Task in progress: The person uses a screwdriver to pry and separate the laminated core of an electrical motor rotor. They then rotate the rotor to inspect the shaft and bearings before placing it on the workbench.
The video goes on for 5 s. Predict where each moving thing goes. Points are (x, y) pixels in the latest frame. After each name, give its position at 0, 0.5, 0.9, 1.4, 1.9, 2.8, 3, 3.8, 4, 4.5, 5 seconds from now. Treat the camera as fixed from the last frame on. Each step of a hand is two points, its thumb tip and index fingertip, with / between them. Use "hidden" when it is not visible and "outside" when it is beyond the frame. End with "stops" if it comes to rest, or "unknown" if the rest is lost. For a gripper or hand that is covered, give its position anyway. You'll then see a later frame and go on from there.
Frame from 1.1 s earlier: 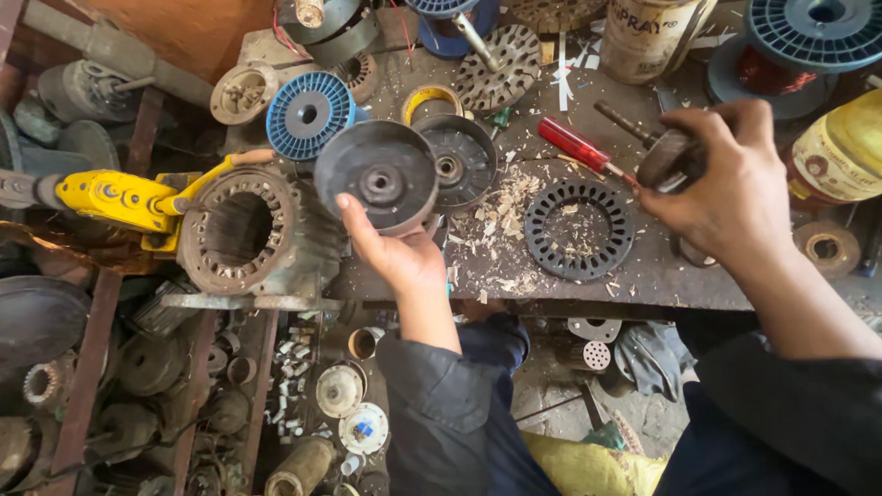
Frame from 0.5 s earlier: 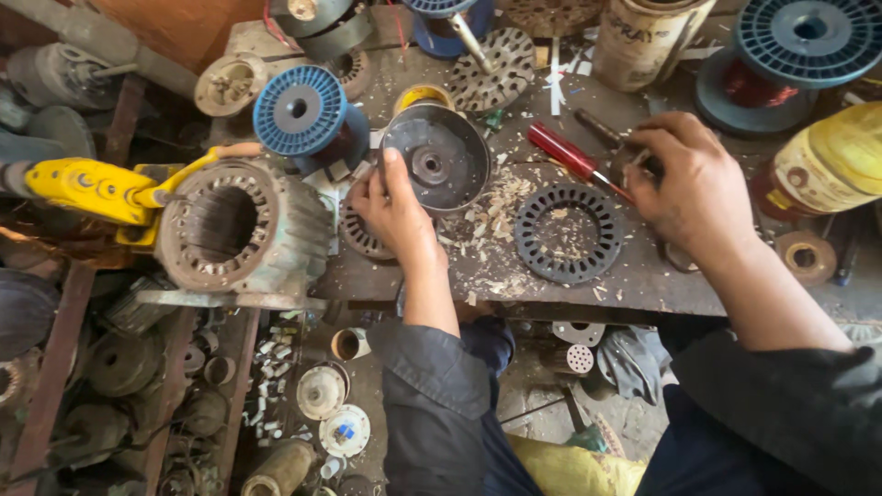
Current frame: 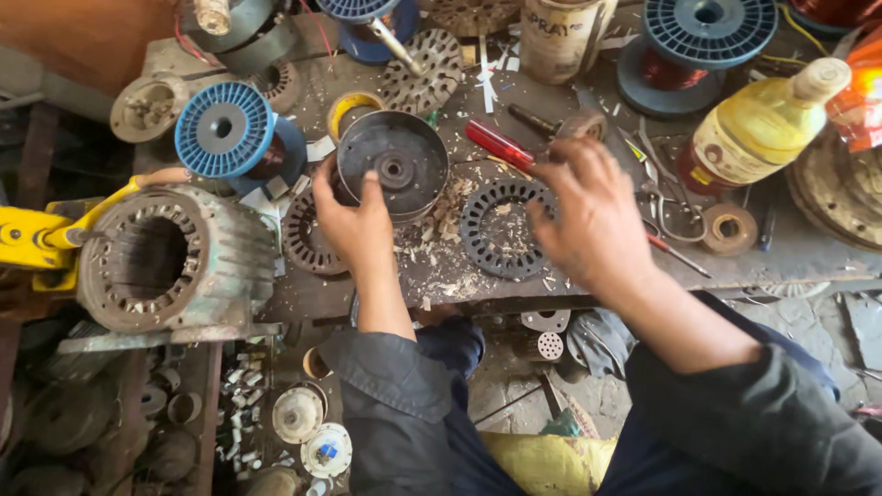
dark round metal motor cover: (393, 164) (399, 177) (493, 139) outside outside outside outside outside outside hidden hidden
dark round metal motor cover: (400, 218) (478, 179) (563, 138) (649, 51) (669, 44) (707, 21) (707, 21) (707, 21) (707, 21) hidden hidden
dark grey slotted stator ring: (507, 229) (507, 229) (507, 229) hidden hidden (498, 221) (503, 219) (566, 197) (551, 229) (394, 212) (351, 236)
pile of pale insulation scraps: (446, 241) (446, 241) (446, 241) (446, 241) (446, 241) (446, 241) (446, 241) (446, 241) (446, 241) (446, 241) (370, 282)
left hand: (370, 174)/(334, 153) (371, 204)/(328, 176) (487, 190)/(445, 133) outside outside (445, 314)/(437, 303) (442, 236)/(438, 228) (462, 222)/(442, 194) (469, 232)/(504, 210) (318, 261)/(360, 228) (273, 289)/(315, 254)
right hand: (536, 206)/(541, 166) (489, 225)/(517, 162) (564, 168)/(575, 107) (491, 220)/(519, 157) (481, 231)/(500, 173) (521, 252)/(515, 212) (525, 275)/(510, 232) (615, 141)/(589, 164) (610, 146)/(586, 171) (494, 266)/(521, 193) (432, 207)/(438, 145)

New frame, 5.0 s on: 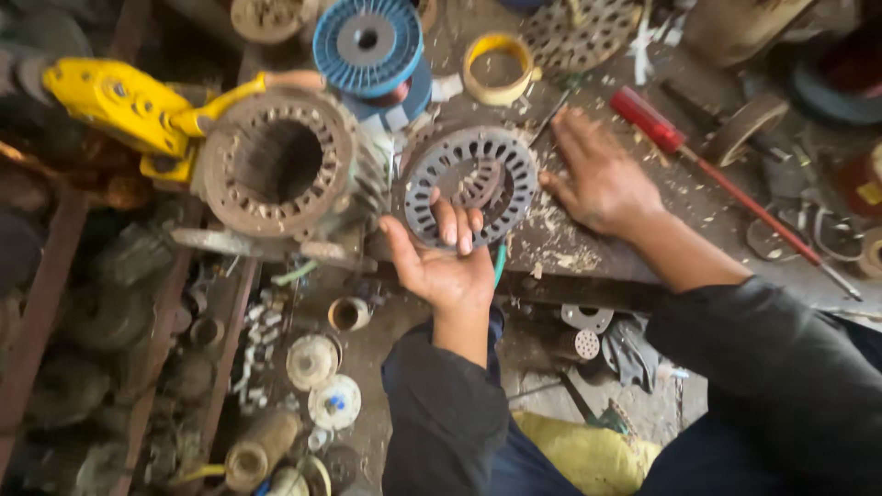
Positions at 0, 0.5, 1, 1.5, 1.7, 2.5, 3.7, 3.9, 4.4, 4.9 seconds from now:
dark grey slotted stator ring: (471, 185) (466, 181) (472, 175) (560, 196) (577, 202) (443, 174) (557, 181) (573, 183) (578, 184) (566, 192)
pile of pale insulation scraps: (551, 227) (550, 323) hidden hidden hidden hidden hidden hidden hidden hidden
left hand: (376, 224)/(428, 196) (380, 217)/(429, 192) (389, 210)/(434, 183) (510, 204)/(517, 204) (522, 205)/(532, 212) (387, 213)/(417, 192) (561, 203)/(535, 198) (585, 209)/(556, 201) (593, 212)/(561, 181) (578, 218)/(537, 179)
right hand: (539, 175)/(557, 111) (590, 320)/(560, 299) (648, 247)/(662, 171) (668, 268)/(700, 174) (658, 292)/(712, 176) (567, 225)/(589, 154) (529, 345)/(524, 315) (567, 347)/(554, 333) (589, 346)/(575, 310) (583, 352)/(570, 322)

